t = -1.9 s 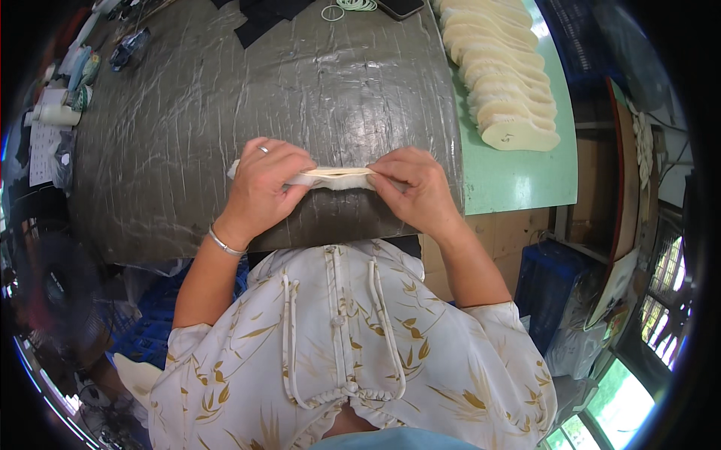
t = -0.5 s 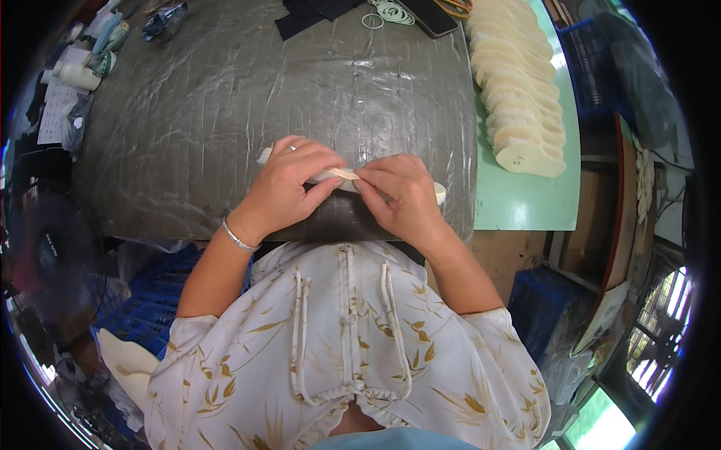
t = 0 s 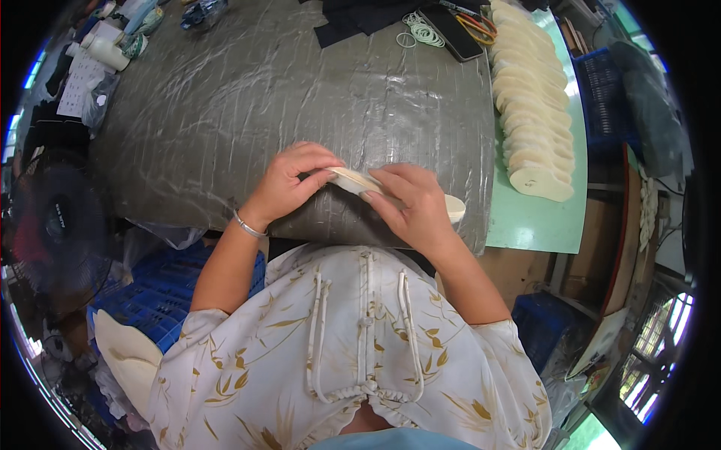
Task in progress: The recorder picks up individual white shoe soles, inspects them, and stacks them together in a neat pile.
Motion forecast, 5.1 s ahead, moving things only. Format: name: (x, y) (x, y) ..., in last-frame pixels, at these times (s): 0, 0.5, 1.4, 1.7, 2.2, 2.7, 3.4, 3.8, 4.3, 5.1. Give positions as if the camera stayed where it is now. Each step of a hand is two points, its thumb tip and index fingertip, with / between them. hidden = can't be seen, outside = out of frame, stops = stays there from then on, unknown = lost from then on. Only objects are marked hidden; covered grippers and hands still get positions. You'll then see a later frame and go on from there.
cream fleece-lined insole: (370, 188) (374, 187) (398, 177) (382, 169) (381, 171) (393, 169) (396, 166) (410, 164) (519, 203) (521, 204)
left hand: (329, 176)/(339, 167) (320, 177)/(328, 161) (332, 158)/(344, 146) (308, 149)/(311, 136) (284, 141)/(292, 134) (298, 161)/(298, 145) (314, 165)/(314, 147) (330, 163)/(331, 138) (458, 192)/(465, 167) (457, 218)/(470, 200)
right hand: (370, 197)/(374, 181) (365, 199)/(374, 181) (374, 214)/(380, 195) (466, 193)/(472, 171) (463, 197)/(463, 171) (464, 198)/(474, 172) (473, 200)/(481, 176) (479, 202)/(488, 181) (565, 232)/(574, 220) (516, 215)/(529, 187)

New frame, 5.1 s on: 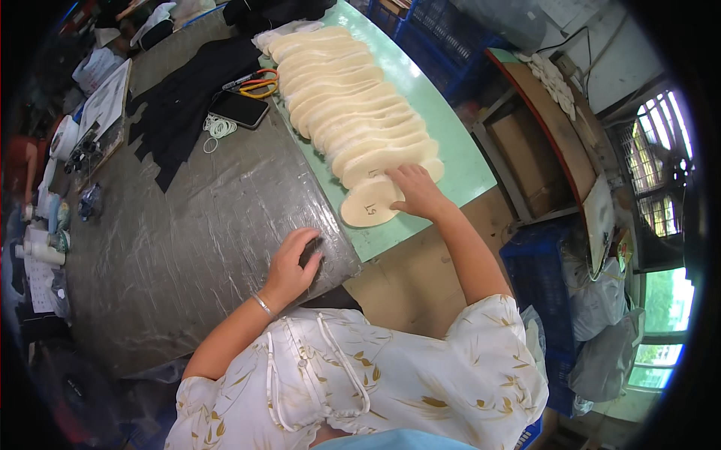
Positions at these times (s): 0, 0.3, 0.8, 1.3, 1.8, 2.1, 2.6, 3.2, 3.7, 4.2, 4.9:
cream fleece-lined insole: (392, 192) (394, 175) (379, 161) (390, 164) (392, 157) (384, 157) (377, 159) (397, 197) (389, 188) (403, 187) (401, 171)
stack of cream insoles: (365, 127) (365, 127) (365, 127) (365, 127) (365, 127) (365, 127) (365, 127) (365, 127) (374, 136) (384, 144) (380, 136)
left hand: (318, 256)/(317, 235) (291, 272)/(288, 253) (258, 287)/(247, 263) (280, 296)/(261, 269) (277, 286)/(260, 260) (268, 279)/(255, 257) (243, 282)/(230, 258) (343, 262)/(328, 220) (387, 195)/(390, 184) (396, 188)/(391, 148) (393, 177)/(376, 133)
right hand: (395, 205)/(387, 173) (396, 183)/(389, 158) (377, 172)/(390, 139) (389, 175)/(394, 142) (389, 164)/(398, 134) (381, 159)/(393, 133) (360, 163)/(375, 137) (405, 194)/(399, 182) (392, 160)/(386, 129) (402, 169)/(393, 167) (387, 137)/(373, 135)

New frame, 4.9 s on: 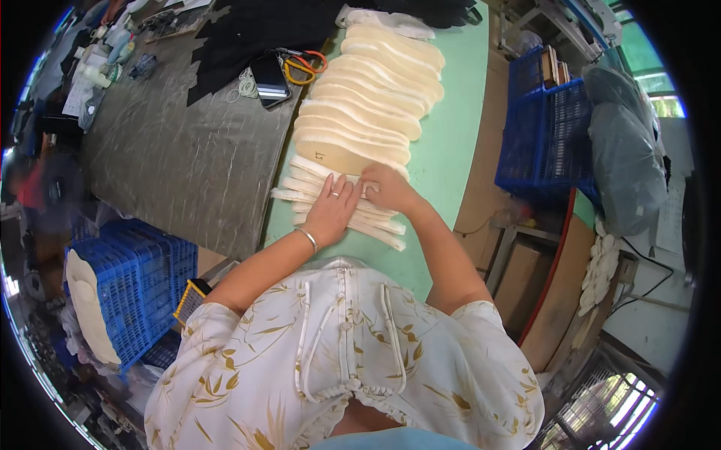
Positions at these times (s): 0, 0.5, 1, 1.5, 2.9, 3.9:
left hand: (344, 224)/(358, 183) (349, 231)/(359, 179) (349, 233)/(358, 180) (347, 233)/(352, 185) (343, 225)/(353, 168) (340, 216)/(353, 174)
right hand: (368, 192)/(361, 180) (366, 190)/(361, 176) (361, 155)/(367, 126) (352, 175)/(355, 161) (344, 148)/(339, 161) (430, 191)/(421, 185)

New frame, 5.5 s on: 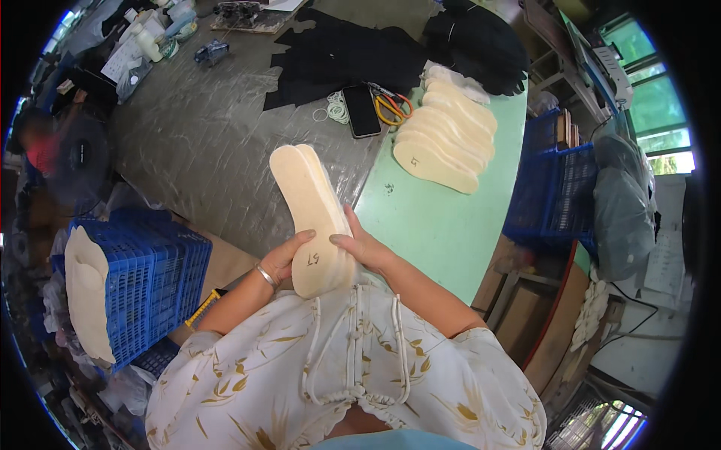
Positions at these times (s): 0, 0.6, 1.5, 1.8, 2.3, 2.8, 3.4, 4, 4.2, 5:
stack of cream insoles: (315, 219) (283, 185) (287, 187) (288, 185) (287, 185) (301, 199) (323, 207) (329, 211) (331, 213) (368, 233)
pale green rubber band: hidden hidden (341, 114) (350, 111) (355, 105) hidden hidden hidden (400, 181) (368, 229)
left hand: (311, 234)/(328, 236) (278, 191)/(292, 192) (288, 197)/(295, 189) (288, 196)/(297, 186) (287, 196)/(297, 186) (293, 224)/(310, 209) (302, 238)/(322, 222) (303, 238)/(327, 221) (308, 244)/(334, 223) (345, 252)/(364, 220)
right hand: (330, 242)/(346, 210) (293, 201)/(298, 171) (342, 115)/(345, 114) (349, 108)/(351, 112) (356, 103)/(358, 107) (325, 208)/(324, 207) (334, 220)/(328, 197) (386, 181)/(383, 183) (407, 149)/(394, 149) (404, 252)/(375, 244)

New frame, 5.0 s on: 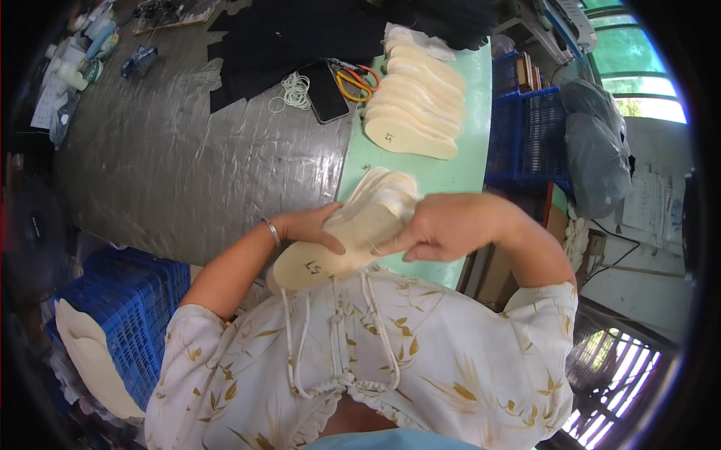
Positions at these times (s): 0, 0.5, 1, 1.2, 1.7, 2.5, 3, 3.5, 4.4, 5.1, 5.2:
stack of cream insoles: (356, 227) (350, 228) (336, 218) (369, 215) (419, 224) stops
stack of cream insoles: (418, 106) (418, 106) (418, 106) (418, 106) (418, 106) (418, 106) (413, 109) (415, 111) (408, 131) stops
left hand: (338, 254)/(344, 210) (333, 253)/(345, 218) (328, 232)/(336, 215) (373, 225)/(366, 190) (413, 247)/(432, 198) (407, 212)/(399, 191) (382, 145)/(390, 111) (392, 146)/(398, 123) (392, 149)/(408, 110) (394, 155)/(408, 122) (391, 158)/(416, 115)
right hand: (412, 262)/(380, 258) (357, 265)/(350, 262) (363, 241)/(365, 230) (383, 229)/(366, 218) (403, 256)/(401, 251) (411, 249)/(428, 203) (414, 146)/(414, 136) (424, 133)/(420, 122) (422, 106)/(432, 81) (418, 86)/(436, 61) (417, 92)/(427, 68)

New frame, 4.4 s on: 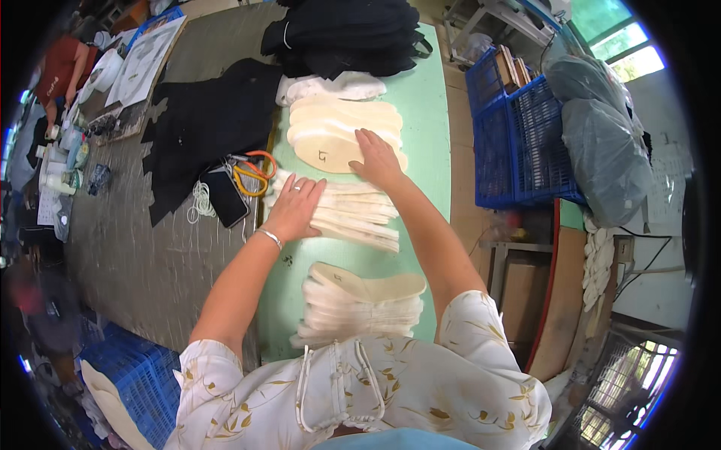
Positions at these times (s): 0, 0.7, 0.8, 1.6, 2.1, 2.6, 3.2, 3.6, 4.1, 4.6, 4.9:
stack of cream insoles: (338, 202) (337, 204) (334, 209) (346, 216) (335, 242) (336, 220) (332, 220) (245, 289) (200, 311) (191, 322) (190, 319)
cream fleece-lined insole: hidden hidden hidden (344, 116) (326, 180) (329, 163) stops
cream fleece-lined insole: hidden hidden hidden hidden hidden hidden hidden hidden hidden (209, 307) (228, 298)
left hand: (317, 231)/(323, 183) (320, 237)/(330, 195) (318, 242)/(336, 185) (331, 245)/(342, 203) (328, 275)/(335, 230) (325, 255)/(325, 196) (309, 264)/(298, 194) (241, 334)/(244, 296) (194, 340)/(211, 317) (187, 350)/(203, 326) (186, 350)/(201, 319)
right hand: (351, 166)/(359, 131) (347, 141)/(362, 102) (352, 146)/(358, 112) (353, 128)/(358, 99) (343, 211)/(343, 178) (353, 275)/(361, 254) (335, 240)/(316, 225) (251, 316)/(251, 270) (209, 309)/(230, 278) (209, 319)/(214, 308) (233, 302)/(234, 286)

